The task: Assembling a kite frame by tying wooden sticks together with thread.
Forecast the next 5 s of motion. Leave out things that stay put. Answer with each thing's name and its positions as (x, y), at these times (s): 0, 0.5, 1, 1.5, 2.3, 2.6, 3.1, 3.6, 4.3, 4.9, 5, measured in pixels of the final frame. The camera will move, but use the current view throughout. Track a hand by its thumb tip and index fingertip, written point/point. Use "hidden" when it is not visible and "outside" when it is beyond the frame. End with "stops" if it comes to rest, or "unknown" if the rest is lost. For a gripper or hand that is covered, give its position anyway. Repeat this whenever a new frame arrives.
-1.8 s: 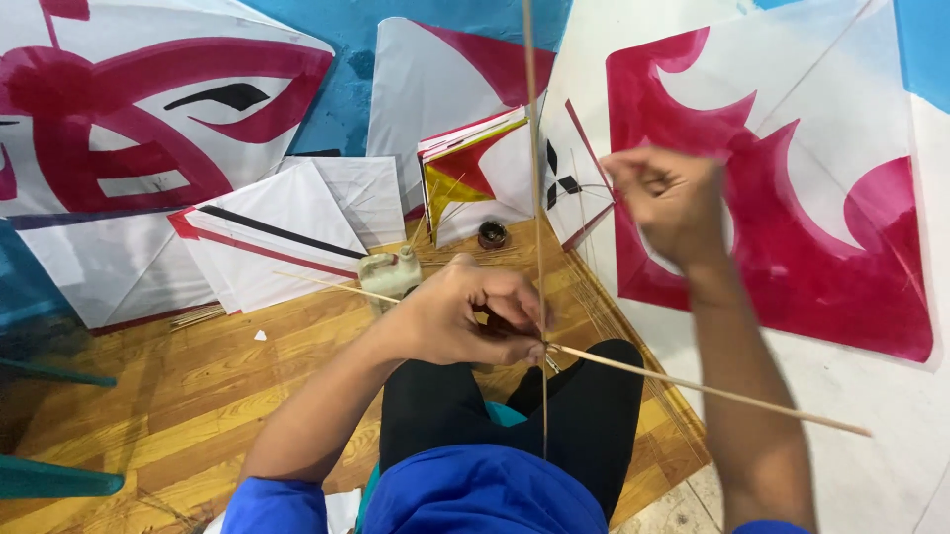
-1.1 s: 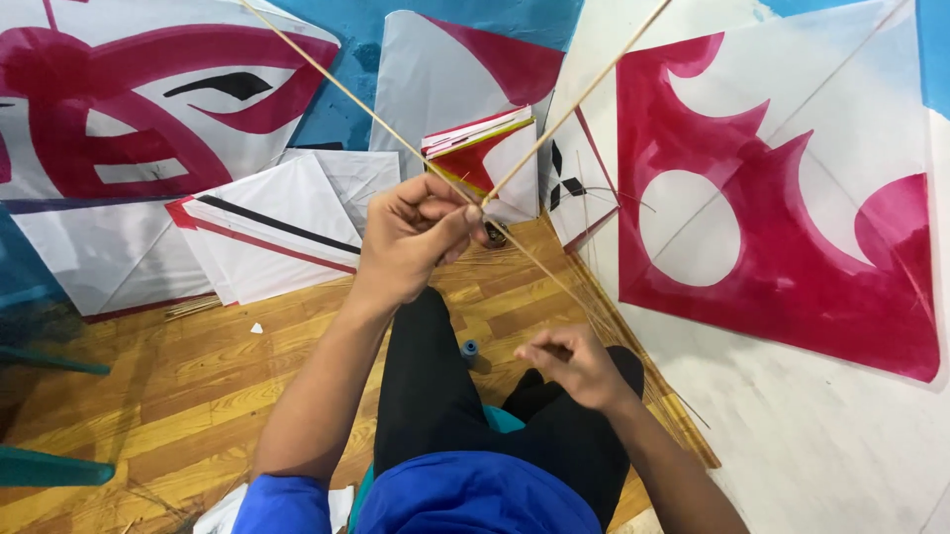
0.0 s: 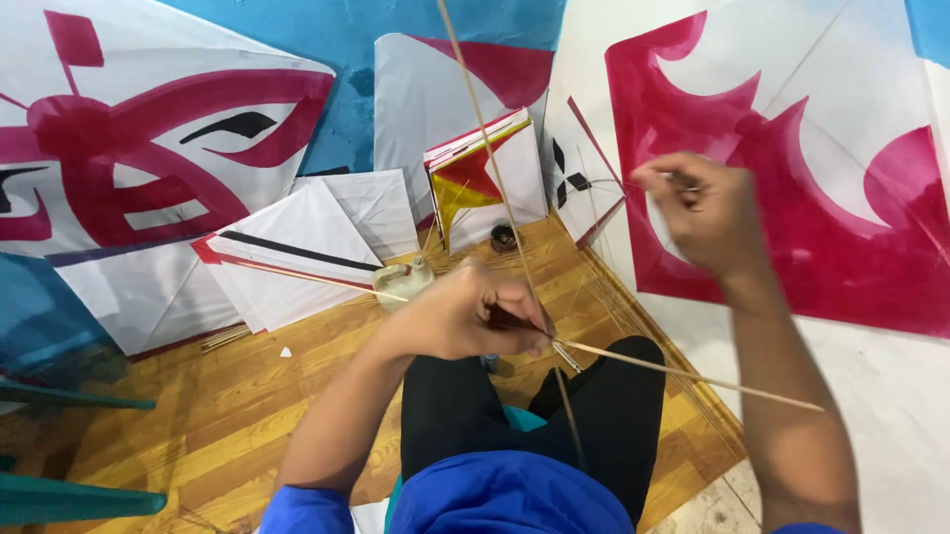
crossed wooden stick kite frame: (552, 340) (519, 282) (487, 235) (522, 337) (563, 339) (524, 316) (540, 332) (586, 351) (533, 220) (525, 252) (528, 263)
left hand: (538, 344)/(542, 336) (511, 285)/(512, 281) (479, 243)/(475, 246) (509, 343)/(510, 337) (555, 341)/(553, 337) (515, 325)/(515, 318) (523, 338)/(527, 333) (575, 347)/(580, 343) (529, 229)/(525, 228) (512, 257)/(513, 248) (513, 266)/(519, 256)
right hand: (642, 178)/(640, 178) (530, 320)/(527, 329) (576, 409)/(563, 405) (691, 220)/(693, 218) (577, 298)/(575, 296) (672, 240)/(677, 230) (700, 255)/(703, 250) (591, 194)/(593, 187) (574, 355)/(570, 357) (672, 311)/(663, 298) (687, 281)/(679, 272)

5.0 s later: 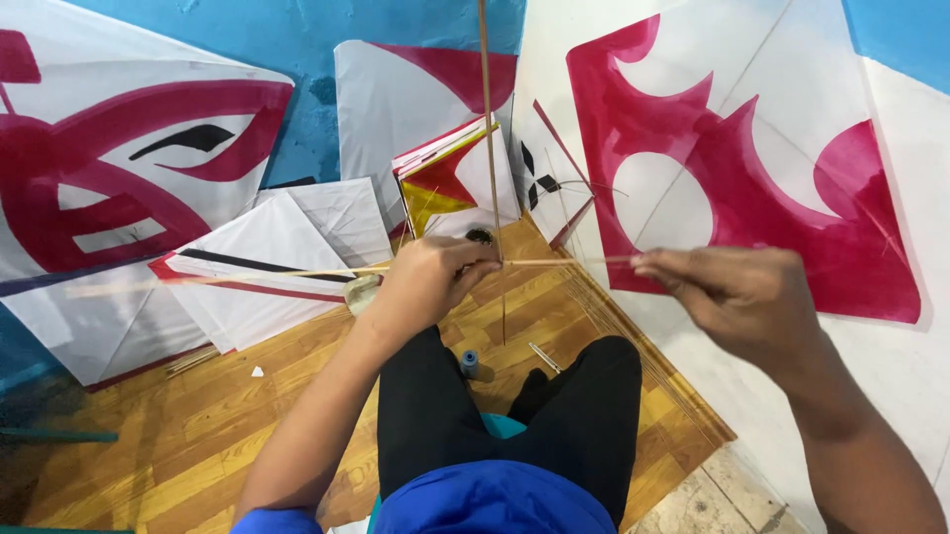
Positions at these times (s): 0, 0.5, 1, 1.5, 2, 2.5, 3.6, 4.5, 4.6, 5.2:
crossed wooden stick kite frame: (500, 264) (528, 298) (525, 301) (522, 284) (478, 237) (476, 271) (372, 177) (478, 274) (461, 242) (396, 166)
left hand: (485, 267)/(490, 258) (514, 300)/(522, 297) (510, 302)/(528, 299) (506, 286)/(519, 277) (463, 251)/(470, 233) (454, 280)/(468, 257) (358, 199)/(366, 168) (474, 277)/(482, 270) (459, 250)/(463, 239) (396, 176)/(393, 160)
right hand: (656, 273)/(648, 265) (634, 165)/(629, 159) (538, 220)/(535, 216) (505, 299)/(502, 307) (504, 384)/(491, 378) (636, 266)/(618, 253) (690, 324)/(676, 313) (602, 135)/(603, 140) (563, 191)/(564, 196) (560, 387)/(552, 387)

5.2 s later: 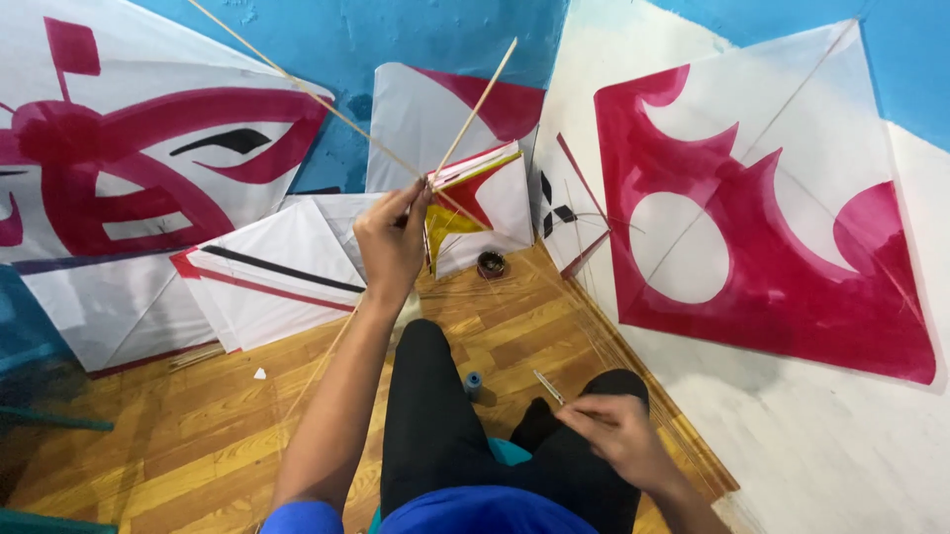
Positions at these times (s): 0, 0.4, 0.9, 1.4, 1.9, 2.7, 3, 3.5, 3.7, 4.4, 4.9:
crossed wooden stick kite frame: (429, 184) (453, 214) (515, 314) (510, 229) (495, 174) (541, 231) (533, 241) stops
left hand: (427, 192)/(427, 178) (442, 224)/(447, 211) (499, 321)/(511, 312) (512, 241)/(516, 224) (488, 186)/(495, 175) (534, 239)/(540, 220) (528, 245)/(530, 229) (525, 251)/(527, 237) (525, 253)/(530, 239) (529, 242)/(533, 231) (528, 244)/(533, 231)
right hand: (566, 414)/(557, 414) (738, 332)/(732, 322) (774, 132)/(781, 125) (582, 271)/(582, 272) (618, 374)/(608, 374) (579, 251)/(574, 229) (582, 255)/(567, 239) (570, 260)/(562, 266) (571, 261)/(560, 265) (576, 251)/(566, 250) (580, 256)/(564, 253)

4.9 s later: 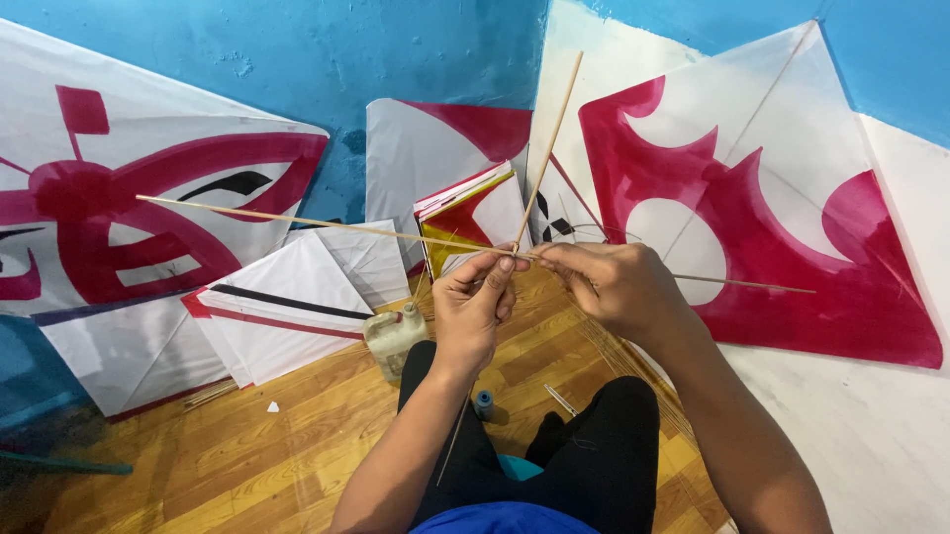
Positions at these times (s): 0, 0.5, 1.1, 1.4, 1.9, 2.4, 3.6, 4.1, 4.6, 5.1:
crossed wooden stick kite frame: (514, 254) (519, 257) (509, 257) (516, 261) (512, 268) (503, 249) (492, 249) (493, 254) (492, 243) (478, 228)
left hand: (507, 257)/(510, 244) (510, 260)/(514, 248) (504, 261)/(507, 251) (508, 265)/(512, 262) (508, 271)/(512, 267) (504, 255)/(505, 252) (486, 257)/(494, 255) (485, 261)/(485, 249) (485, 255)/(480, 233) (472, 236)/(469, 217)
right hand: (556, 265)/(541, 263) (557, 264)/(543, 268) (554, 269)/(528, 262) (554, 273)/(533, 270) (546, 274)/(532, 287) (530, 317)/(523, 303) (557, 280)/(549, 260) (561, 283)/(551, 263) (554, 281)/(549, 254) (552, 313)/(542, 302)

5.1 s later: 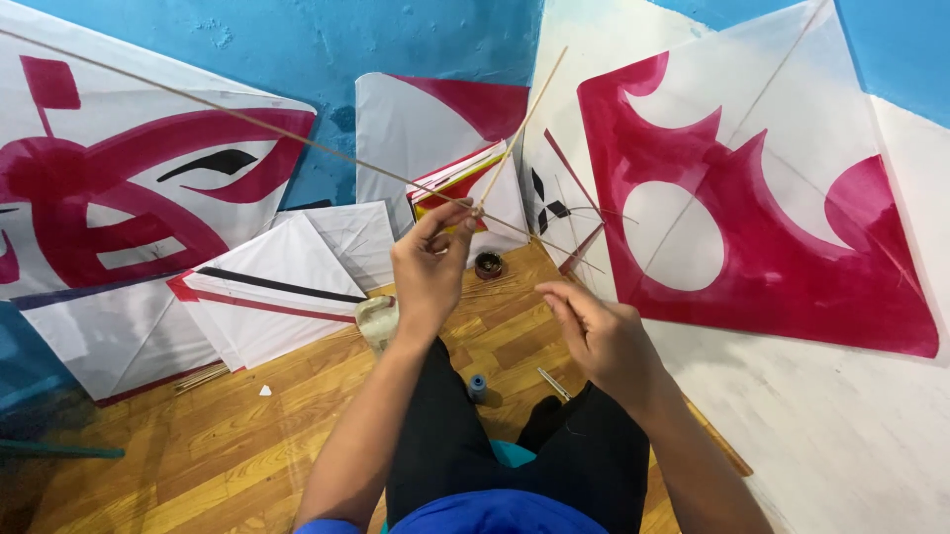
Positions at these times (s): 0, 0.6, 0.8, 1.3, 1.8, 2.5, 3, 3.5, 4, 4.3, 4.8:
crossed wooden stick kite frame: (477, 212) (476, 211) (469, 209) (496, 221) (489, 214) (477, 257) (548, 333) (522, 285) (487, 231) (501, 287) (558, 362)
left hand: (470, 221)/(466, 201) (467, 221)/(466, 204) (463, 219)/(463, 208) (485, 241)/(503, 218) (487, 226)/(475, 208) (462, 266)/(467, 243) (529, 337)/(553, 315) (514, 292)/(511, 245) (482, 248)/(482, 213) (485, 298)/(500, 267) (541, 366)/(557, 331)
right hand: (552, 301)/(542, 290) (554, 315)/(542, 307) (552, 316)/(539, 304) (532, 252)/(544, 207) (617, 258)/(588, 248) (705, 263)/(685, 254) (630, 132)/(618, 137) (532, 286)/(527, 295) (601, 423)/(585, 412) (742, 247)/(742, 247) (554, 226)/(540, 223)

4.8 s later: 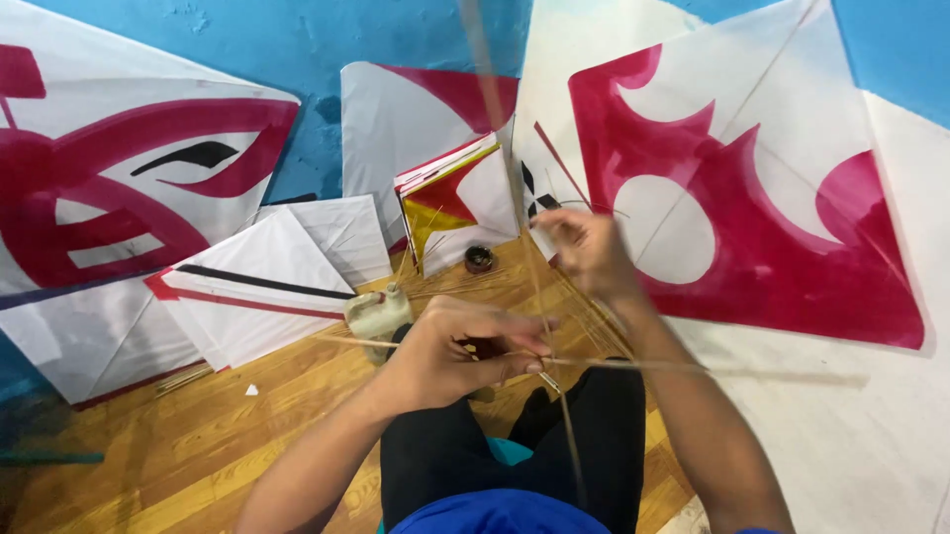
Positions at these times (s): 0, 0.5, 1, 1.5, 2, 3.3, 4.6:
crossed wooden stick kite frame: (552, 360) (484, 260) (504, 323) (593, 351) (508, 224) (548, 262) (531, 322)
left hand: (535, 365)/(551, 330) (478, 284)/(467, 233) (485, 341)/(510, 306) (573, 363)/(589, 316) (501, 246)/(495, 195) (535, 277)/(526, 223) (517, 335)/(521, 287)
right hand: (544, 223)/(530, 220) (527, 430)/(520, 445) (759, 327)/(754, 325) (578, 244)/(568, 248) (556, 394)/(543, 411) (559, 296)/(550, 306) (573, 256)/(560, 259)

